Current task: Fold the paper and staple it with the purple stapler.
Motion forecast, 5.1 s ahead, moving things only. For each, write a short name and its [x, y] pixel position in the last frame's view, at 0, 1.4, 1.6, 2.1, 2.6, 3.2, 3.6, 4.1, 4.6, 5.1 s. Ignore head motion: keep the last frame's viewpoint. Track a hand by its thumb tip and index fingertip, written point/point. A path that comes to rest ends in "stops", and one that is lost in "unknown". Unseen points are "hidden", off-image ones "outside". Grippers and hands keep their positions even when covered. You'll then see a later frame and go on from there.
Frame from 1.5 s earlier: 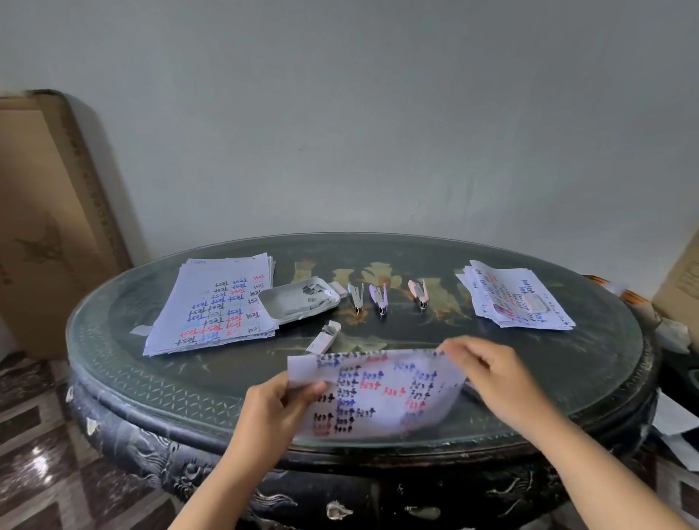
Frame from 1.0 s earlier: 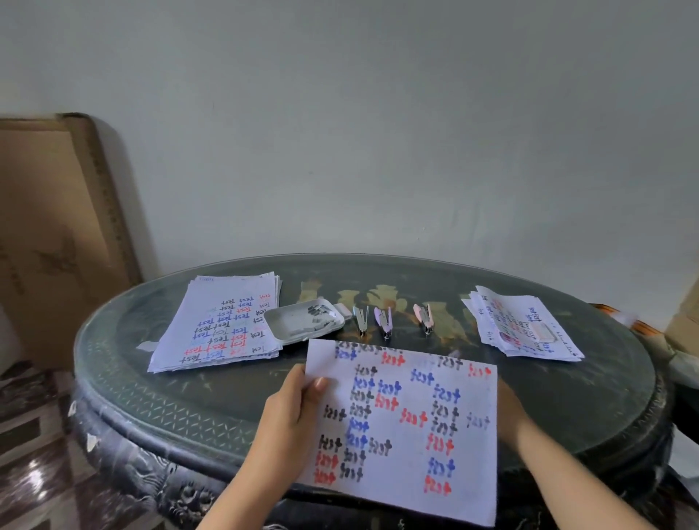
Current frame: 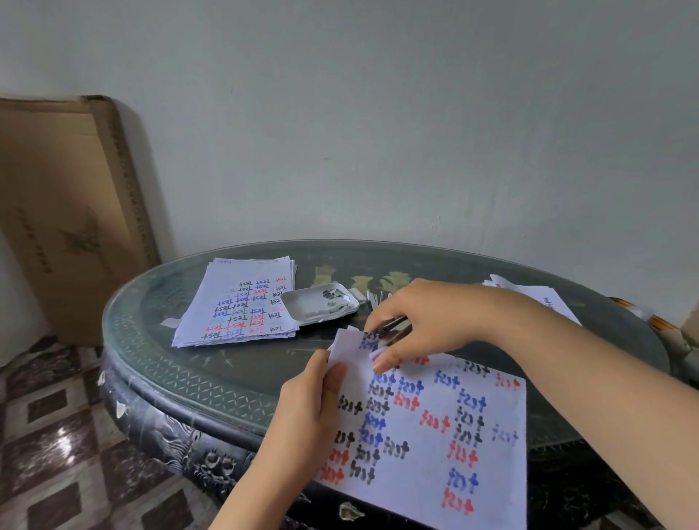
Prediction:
folded paper covered in red, blue and black writing: [421, 432] [401, 437] [401, 441] [388, 444] [379, 439] [351, 414] [362, 396] [452, 364] [514, 307] [513, 302]
pale purple stapler: [391, 332] [419, 352] [420, 358] [431, 361] [470, 363] [462, 352] hidden hidden hidden hidden
left hand: [341, 367]/[334, 395] [328, 390]/[324, 423] [328, 393]/[329, 425] [312, 394]/[309, 417] [300, 390]/[294, 413] [277, 377]/[275, 402] [290, 362]/[280, 392] [404, 306]/[398, 324] [488, 307]/[486, 305] [489, 287]/[479, 283]
right hand: [368, 370]/[356, 334] [403, 396]/[431, 360] [403, 402]/[433, 360] [417, 407]/[438, 381] [460, 404]/[479, 383] [457, 362]/[453, 344] [430, 384]/[435, 387] [510, 364]/[496, 349] [566, 317]/[559, 325] [564, 314]/[568, 324]

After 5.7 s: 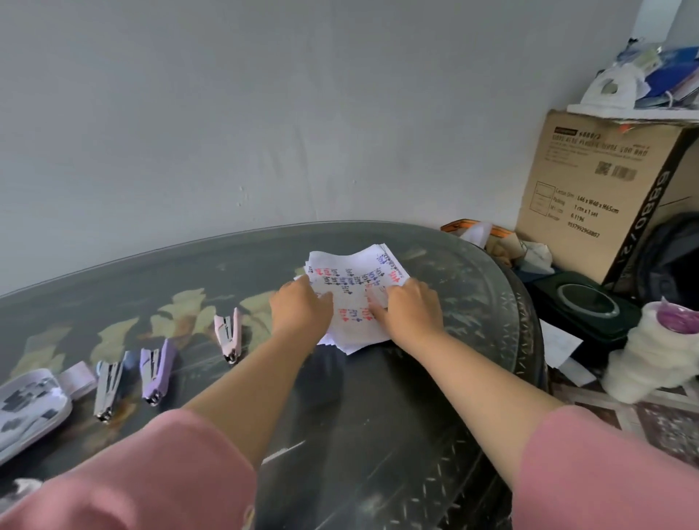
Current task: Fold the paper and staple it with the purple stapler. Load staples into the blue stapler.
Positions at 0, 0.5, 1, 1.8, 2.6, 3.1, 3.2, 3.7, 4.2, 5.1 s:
folded paper covered in red, blue and black writing: [352, 295] [368, 294] stops
pale purple stapler: hidden outside [165, 436] [141, 355] [99, 404] stops
bright lavender-blue stapler: [156, 372] [156, 372] [156, 372] [156, 372] outside outside outside outside outside outside
left hand: [325, 293]/[317, 299] outside/[35, 496] outside outside outside outside outside outside outside outside
right hand: [372, 299]/[392, 303] outside/[226, 496] [181, 443]/[206, 452] [128, 363]/[175, 375] outside outside outside outside outside outside

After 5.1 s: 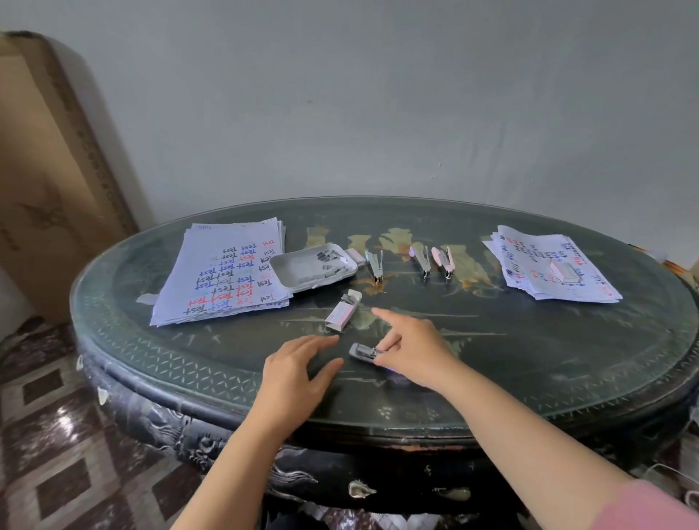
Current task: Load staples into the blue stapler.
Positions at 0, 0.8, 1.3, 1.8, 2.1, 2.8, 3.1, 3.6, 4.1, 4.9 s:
bright lavender-blue stapler: [377, 358] [382, 381] [381, 381] [390, 382] [391, 380] [383, 380] [382, 380] [382, 379] [389, 371] [403, 372]
left hand: [344, 363]/[341, 343] [357, 382]/[353, 371] [354, 380]/[349, 373] [354, 382]/[349, 376] [353, 382]/[348, 375] [353, 382]/[349, 374] [352, 382]/[347, 375] [351, 379]/[347, 373] [347, 371]/[348, 366] [288, 319]/[269, 295]
right hand: [376, 364]/[370, 312] [379, 384]/[363, 375] [372, 388]/[371, 380] [384, 387]/[395, 375] [394, 371]/[382, 366] [388, 367]/[358, 375] [380, 372]/[355, 376] [377, 375]/[384, 373] [397, 329]/[385, 331] [328, 281]/[324, 274]

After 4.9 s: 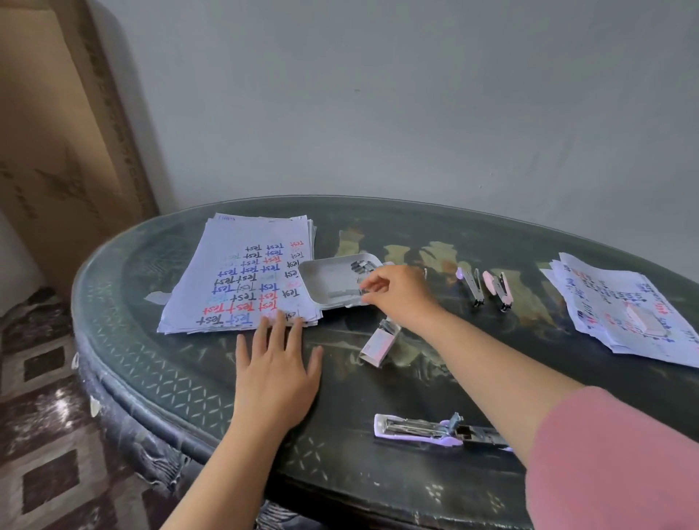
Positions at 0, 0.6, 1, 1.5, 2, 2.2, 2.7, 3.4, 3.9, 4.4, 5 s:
bright lavender-blue stapler: [450, 433] [450, 433] [450, 433] [450, 433] [450, 433] [450, 433] [450, 433] [425, 430] stops
small pink and white staple box: [379, 343] [380, 341] [387, 343] [387, 343] [396, 348] stops
strip of metal staples: hidden hidden hidden hidden hidden hidden [419, 353] [414, 431] stops
left hand: [318, 345]/[297, 311] [319, 345]/[298, 314] [318, 343]/[297, 310] [318, 343]/[297, 310] [317, 344]/[292, 310] [317, 344]/[293, 309] [365, 389]/[356, 369] [405, 449]/[403, 417] stops
right hand: [367, 303]/[362, 293] [393, 313]/[393, 316] [379, 323]/[368, 319] [384, 324]/[388, 327] [397, 326]/[396, 332] [405, 321]/[404, 328] [430, 369]/[424, 357] [428, 439]/[416, 416] [428, 433]/[423, 417] [425, 435]/[420, 420] [434, 432]/[422, 432]

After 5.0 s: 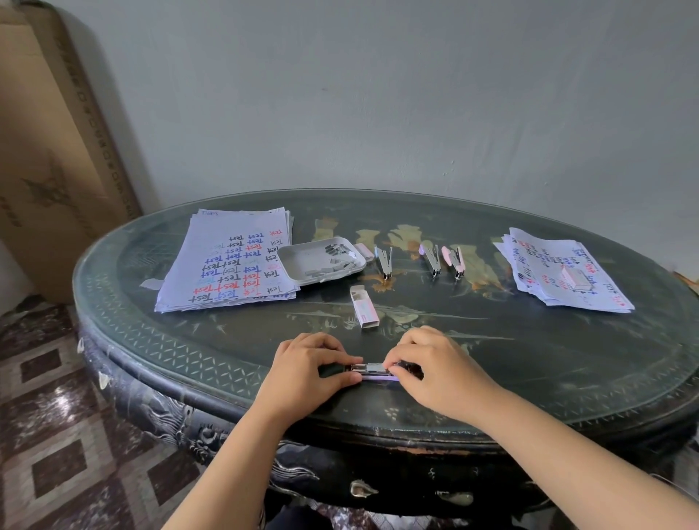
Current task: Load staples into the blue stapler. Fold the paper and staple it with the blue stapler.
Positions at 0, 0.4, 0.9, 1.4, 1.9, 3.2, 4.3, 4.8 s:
bright lavender-blue stapler: [388, 373] [392, 375] [395, 371] [393, 374] [408, 371] [382, 372] [471, 363] [471, 363]
left hand: [364, 377]/[364, 359] [363, 378]/[364, 360] [362, 377]/[363, 361] [362, 378]/[363, 359] [364, 376]/[361, 361] [366, 396]/[367, 356] [266, 300]/[271, 297] [203, 268]/[175, 277]
right hand: [390, 369]/[381, 370] [384, 376]/[359, 365] [392, 368]/[392, 365] [396, 384]/[373, 348] [444, 383]/[444, 374] [374, 394]/[376, 370] [316, 296]/[315, 293] [261, 271]/[265, 270]

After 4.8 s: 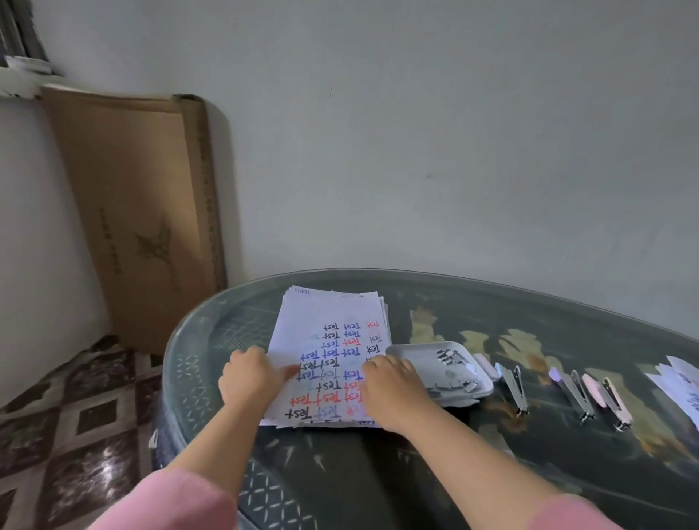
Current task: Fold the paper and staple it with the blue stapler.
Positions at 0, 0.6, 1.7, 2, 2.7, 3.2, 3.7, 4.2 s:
paper sheet with Test writing and a blank end: [328, 358] [313, 339] outside outside outside outside outside outside
left hand: [300, 366]/[267, 370] [251, 343]/[244, 348] outside outside/[475, 525] [400, 501]/[446, 483] outside/[482, 517] outside/[483, 500] outside/[485, 497]
right hand: [366, 381]/[366, 376] [352, 340]/[364, 349] outside outside/[658, 496] outside outside outside outside/[548, 497]

